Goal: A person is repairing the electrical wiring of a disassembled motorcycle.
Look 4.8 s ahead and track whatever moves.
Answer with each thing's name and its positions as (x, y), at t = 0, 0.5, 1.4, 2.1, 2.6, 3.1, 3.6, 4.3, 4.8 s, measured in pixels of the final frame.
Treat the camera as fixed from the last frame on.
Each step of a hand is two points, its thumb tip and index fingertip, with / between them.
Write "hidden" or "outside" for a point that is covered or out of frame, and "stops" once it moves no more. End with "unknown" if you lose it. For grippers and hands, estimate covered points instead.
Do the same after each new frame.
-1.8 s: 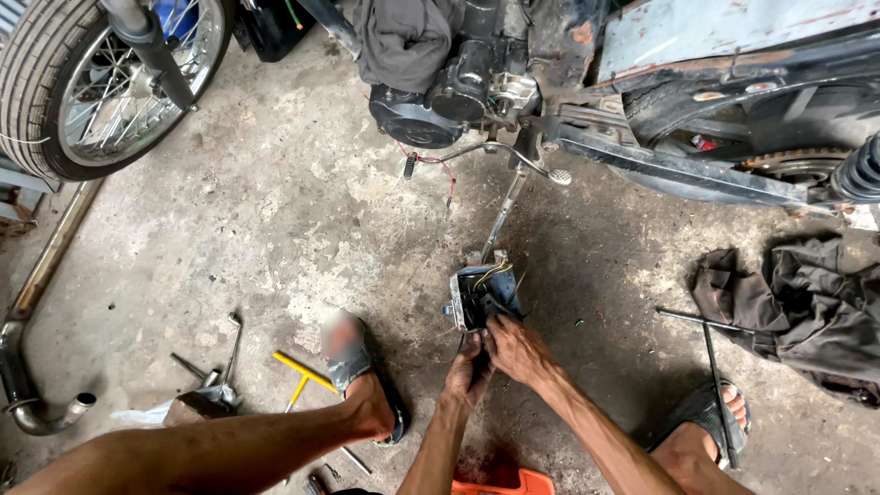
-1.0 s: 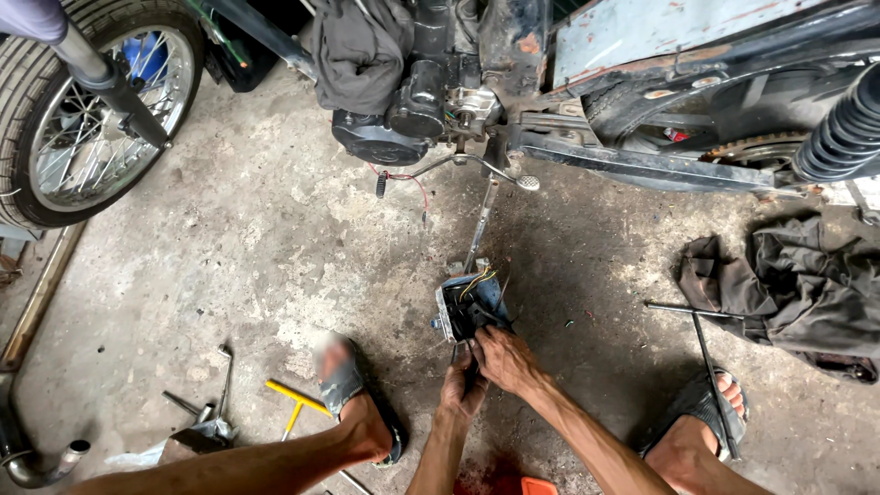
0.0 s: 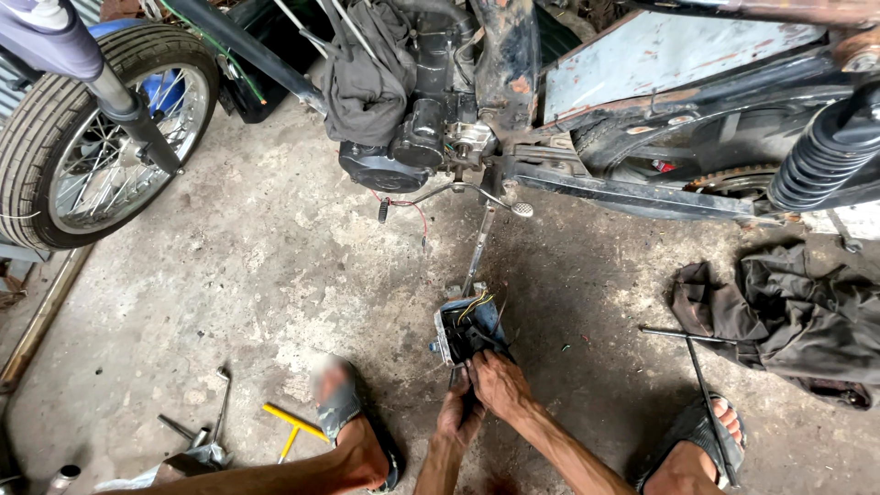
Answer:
left hand: (464, 370)/(473, 365) (464, 370)/(469, 364) (471, 379)/(469, 366) (470, 378)/(467, 373) (470, 380)/(464, 370) (463, 375)/(469, 377) (508, 365)/(511, 363) stops
right hand: (470, 364)/(478, 370) (470, 363)/(478, 370) (469, 364)/(479, 366) (472, 368)/(480, 362) (471, 370)/(481, 362) (510, 369)/(512, 366) (511, 367)/(514, 359) stops

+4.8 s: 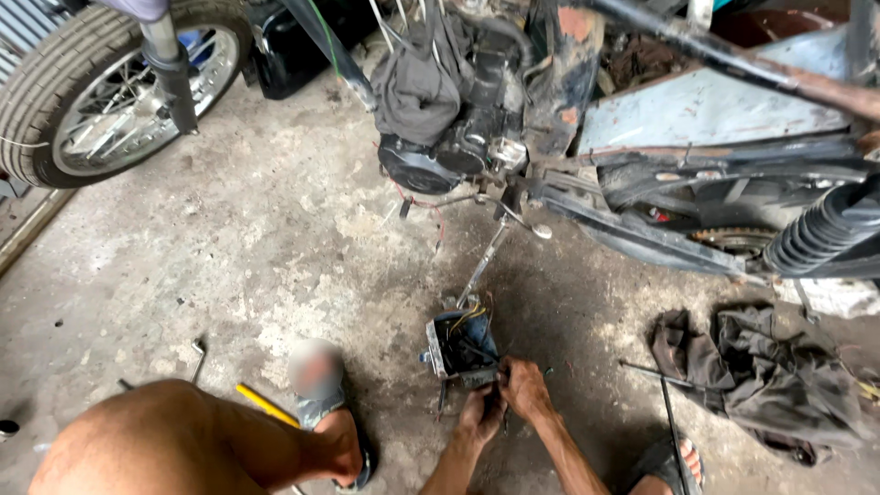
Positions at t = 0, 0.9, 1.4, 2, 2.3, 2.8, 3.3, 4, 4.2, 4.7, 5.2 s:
left hand: (496, 383)/(501, 375) (491, 381)/(492, 380) (495, 384)/(493, 379) (494, 381)/(493, 377) (492, 384)/(486, 384) stops

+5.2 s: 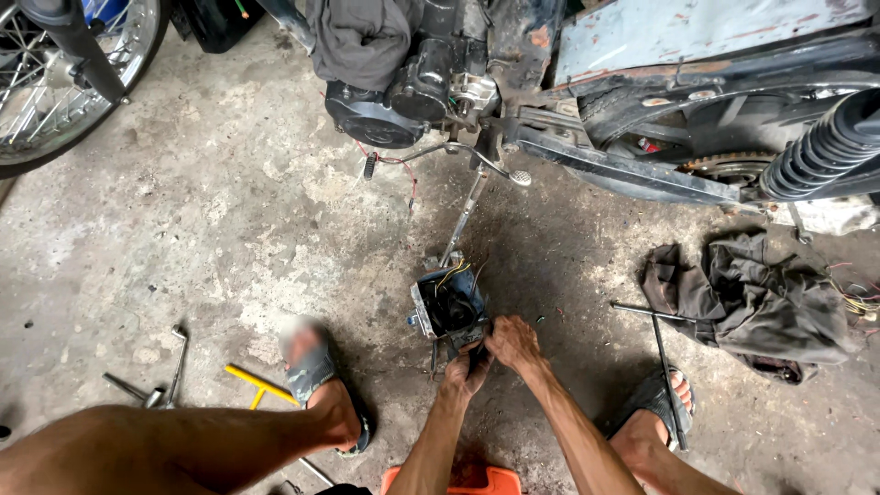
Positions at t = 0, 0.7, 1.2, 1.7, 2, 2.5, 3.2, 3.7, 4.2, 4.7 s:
blue metal electrical box: (451, 304) (453, 314) (449, 329) (455, 323) stops
black part with yellow wires and pliers: hidden hidden hidden hidden hidden (437, 328) (403, 306) (406, 308) (411, 308) (419, 305)
long open-end wrench: hidden hidden hidden (555, 334) (573, 345) stops
short open-end wrench: hidden hidden hidden hidden hidden hidden hidden hidden (523, 314) (606, 350)
left hand: (475, 339)/(472, 339) (466, 356)/(466, 358) (439, 366)/(448, 366) (394, 324)/(393, 325) (446, 332)/(432, 324) (439, 323)/(434, 322) (378, 308)/(382, 307) (384, 315)/(388, 314) (393, 313)/(397, 310) (400, 312)/(405, 311)
right hand: (485, 334)/(496, 339) (491, 327)/(498, 337) (444, 314)/(440, 302) (547, 303)/(564, 298) (468, 318)/(467, 311) (472, 311)/(479, 319) (448, 314)/(447, 307) (443, 308)/(444, 314) (524, 289)/(531, 294) (480, 333)/(474, 315)

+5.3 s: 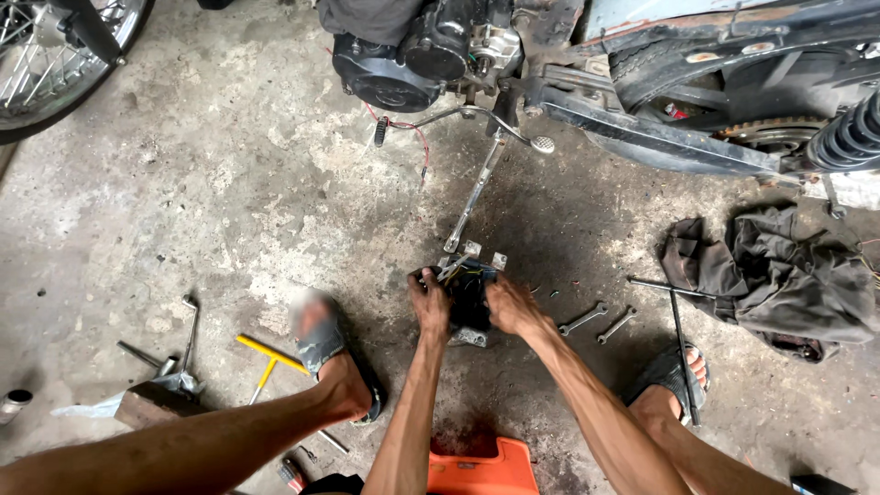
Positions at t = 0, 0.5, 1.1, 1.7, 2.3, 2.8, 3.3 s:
black part with yellow wires and pliers: (440, 274) (435, 264) (415, 255) (417, 256) (406, 261) (415, 260) (462, 281)
left hand: (424, 270)/(427, 274) (413, 257)/(425, 257) (395, 252)/(404, 251) (395, 259)/(403, 259) (385, 261)/(392, 259) (392, 262)/(399, 262) (456, 279)/(458, 278)
right hand: (495, 317)/(493, 308) (474, 286)/(466, 280) (480, 300)/(469, 286) (469, 295)/(472, 291) (484, 291)/(484, 287) (482, 295)/(481, 300) (519, 287)/(517, 295)

